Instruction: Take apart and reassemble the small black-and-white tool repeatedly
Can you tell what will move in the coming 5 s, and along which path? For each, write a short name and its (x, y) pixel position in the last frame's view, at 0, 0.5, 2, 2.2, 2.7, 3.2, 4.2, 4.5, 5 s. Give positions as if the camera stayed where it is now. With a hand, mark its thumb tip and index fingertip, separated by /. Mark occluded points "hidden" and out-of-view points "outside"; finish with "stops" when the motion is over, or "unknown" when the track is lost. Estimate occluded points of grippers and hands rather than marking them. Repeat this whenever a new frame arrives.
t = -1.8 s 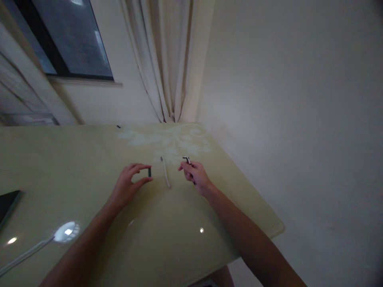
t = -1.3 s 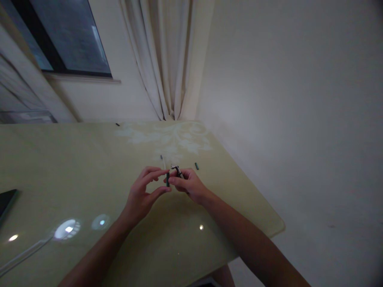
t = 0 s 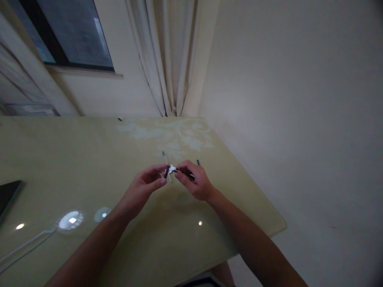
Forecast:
black-and-white razor handle: (181, 173) (180, 175) (211, 155) (211, 160) (209, 158) (211, 164) stops
dark razor blade cartridge: (166, 173) (165, 173) (202, 146) (203, 151) (202, 154) stops
dark razor blade cartridge: (199, 163) (199, 163) (199, 163) (199, 163) (199, 163) (195, 162) (167, 179) stops
white toothbrush with dark bristles: (167, 163) (167, 163) (167, 163) (166, 166) (163, 169) (223, 150) (178, 167) (175, 168) (176, 169)
left hand: (167, 179)/(168, 167) (168, 181)/(167, 166) (173, 185)/(173, 172) (171, 185)/(169, 179) (162, 174)/(158, 183) (195, 164)/(193, 159) (169, 186)/(166, 172) stops
right hand: (175, 175)/(175, 173) (174, 178)/(172, 176) (203, 149)/(203, 153) (207, 155)/(207, 159) (202, 151)/(203, 158) (210, 141)/(207, 147) (168, 174)/(171, 184) (169, 177)/(168, 183) (169, 179)/(167, 185)

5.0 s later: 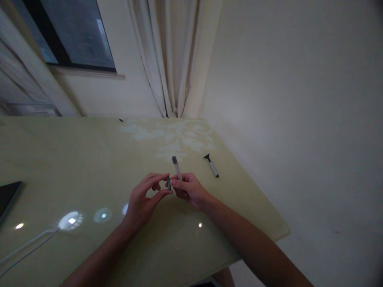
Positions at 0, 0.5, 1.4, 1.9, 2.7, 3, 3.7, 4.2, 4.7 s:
dark razor blade cartridge: (169, 184) (170, 182) (172, 184) (174, 182) (172, 183) (174, 186) (163, 175) (159, 172) (161, 176)
white toothbrush with dark bristles: (179, 173) (180, 173) (180, 173) (184, 170) (182, 170) (180, 172) (176, 173) (171, 178) (173, 175)
left hand: (170, 190)/(169, 175) (171, 188)/(169, 173) (173, 189)/(167, 179) (169, 185)/(168, 183) (170, 181)/(170, 183) (175, 191)/(173, 178) (167, 180)/(164, 168) (164, 179)/(162, 167) (164, 181)/(162, 168)
right hand: (170, 181)/(168, 187) (171, 180)/(168, 186) (172, 182)/(175, 184) (175, 177)/(178, 180) (174, 180)/(175, 180) (173, 182)/(175, 182) (176, 175)/(170, 174) (173, 180)/(168, 177) (174, 180)/(169, 178)

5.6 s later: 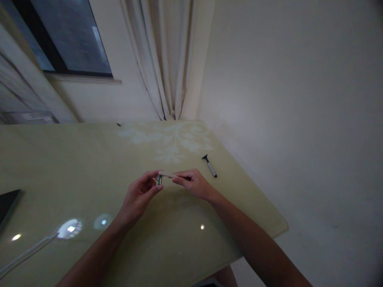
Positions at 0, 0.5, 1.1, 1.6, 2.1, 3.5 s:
dark razor blade cartridge: (160, 179) (160, 179) (160, 179) (158, 178) (172, 179) (194, 170)
white toothbrush with dark bristles: (173, 176) (174, 175) (173, 176) (169, 179) (207, 148) (214, 161)
left hand: (162, 184)/(161, 172) (162, 184)/(161, 172) (162, 184)/(161, 171) (161, 183)/(159, 170) (171, 183)/(168, 171) (194, 172)/(190, 164)
right hand: (172, 182)/(168, 182) (171, 182)/(168, 183) (171, 181)/(169, 184) (169, 183)/(169, 189) (204, 147)/(201, 147) (215, 159)/(215, 159)

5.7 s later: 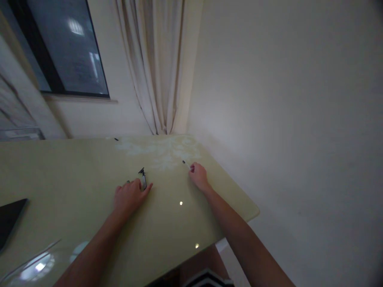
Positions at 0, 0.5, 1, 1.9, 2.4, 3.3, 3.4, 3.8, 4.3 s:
black-and-white razor handle: (144, 180) (144, 179) (146, 179) (174, 173) (175, 176) (180, 178) (183, 171) (196, 162) (198, 162)
dark razor blade cartridge: (141, 170) (140, 171) (140, 170) (169, 160) (168, 165) (161, 172) (164, 175) (183, 171) (189, 170)
white toothbrush with dark bristles: (190, 167) (157, 174) (163, 176) stops
left hand: (151, 184)/(140, 191) (149, 185)/(142, 193) (148, 185)/(139, 195) (167, 181)/(164, 185) (153, 172)/(157, 177) (160, 177)/(157, 168) (164, 180)/(160, 170) (182, 175)/(181, 171) (164, 173)/(161, 168)
right hand: (192, 172)/(190, 169) (157, 179)/(156, 174) (178, 169)/(178, 173) (170, 171)/(166, 179) (170, 174)/(165, 179) (174, 168)/(172, 182) (181, 162)/(178, 176) (196, 153)/(192, 165) (200, 154)/(195, 165)

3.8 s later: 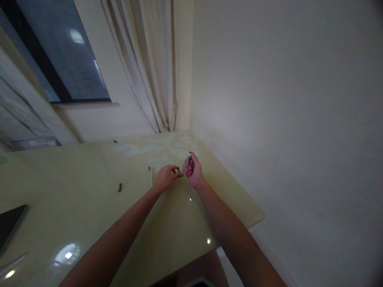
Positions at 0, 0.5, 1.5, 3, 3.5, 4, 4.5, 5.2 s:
black-and-white razor handle: (190, 160) (194, 160) (170, 178) (167, 180) (166, 182) (166, 184) (166, 185) (164, 183)
dark razor blade cartridge: (120, 187) (120, 187) (157, 184) (150, 179) (151, 183) (151, 185) (152, 186) (151, 182)
left hand: (182, 174)/(180, 169) (161, 173)/(158, 168) (156, 189)/(159, 178) (151, 185)/(154, 176) (154, 190)/(155, 178) (154, 190)/(157, 180) (156, 191)/(158, 181) (156, 186)/(156, 179)
right hand: (191, 151)/(188, 163) (196, 151)/(192, 164) (159, 182)/(157, 186) (162, 182)/(161, 182) (159, 185)/(157, 187) (160, 187)/(156, 187) (160, 188)/(158, 190) (158, 184)/(158, 189)

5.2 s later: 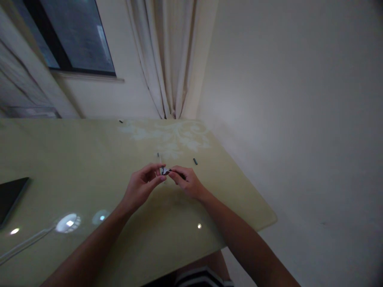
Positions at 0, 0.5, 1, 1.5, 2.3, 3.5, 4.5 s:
black-and-white razor handle: (175, 173) (172, 174) (174, 179) (199, 162) (203, 157) (209, 164) (209, 164)
dark razor blade cartridge: (195, 161) (195, 161) (195, 161) (195, 161) (195, 161) (176, 170) (169, 181)
dark razor blade cartridge: (162, 171) (163, 172) (164, 175) (191, 149) (199, 152) stops
white toothbrush with dark bristles: (160, 163) (160, 163) (160, 163) (161, 166) (162, 164) (194, 150) (175, 170)
left hand: (166, 176)/(165, 168) (167, 177)/(166, 168) (167, 182)/(169, 170) (165, 172)/(157, 178) (159, 174)/(154, 182) (177, 173)/(175, 167) (172, 185)/(167, 176)
right hand: (169, 173)/(166, 178) (170, 171)/(169, 181) (171, 178)/(169, 187) (194, 153)/(197, 154) (202, 155)/(201, 158) (190, 150)/(185, 156) (170, 178)/(171, 183)

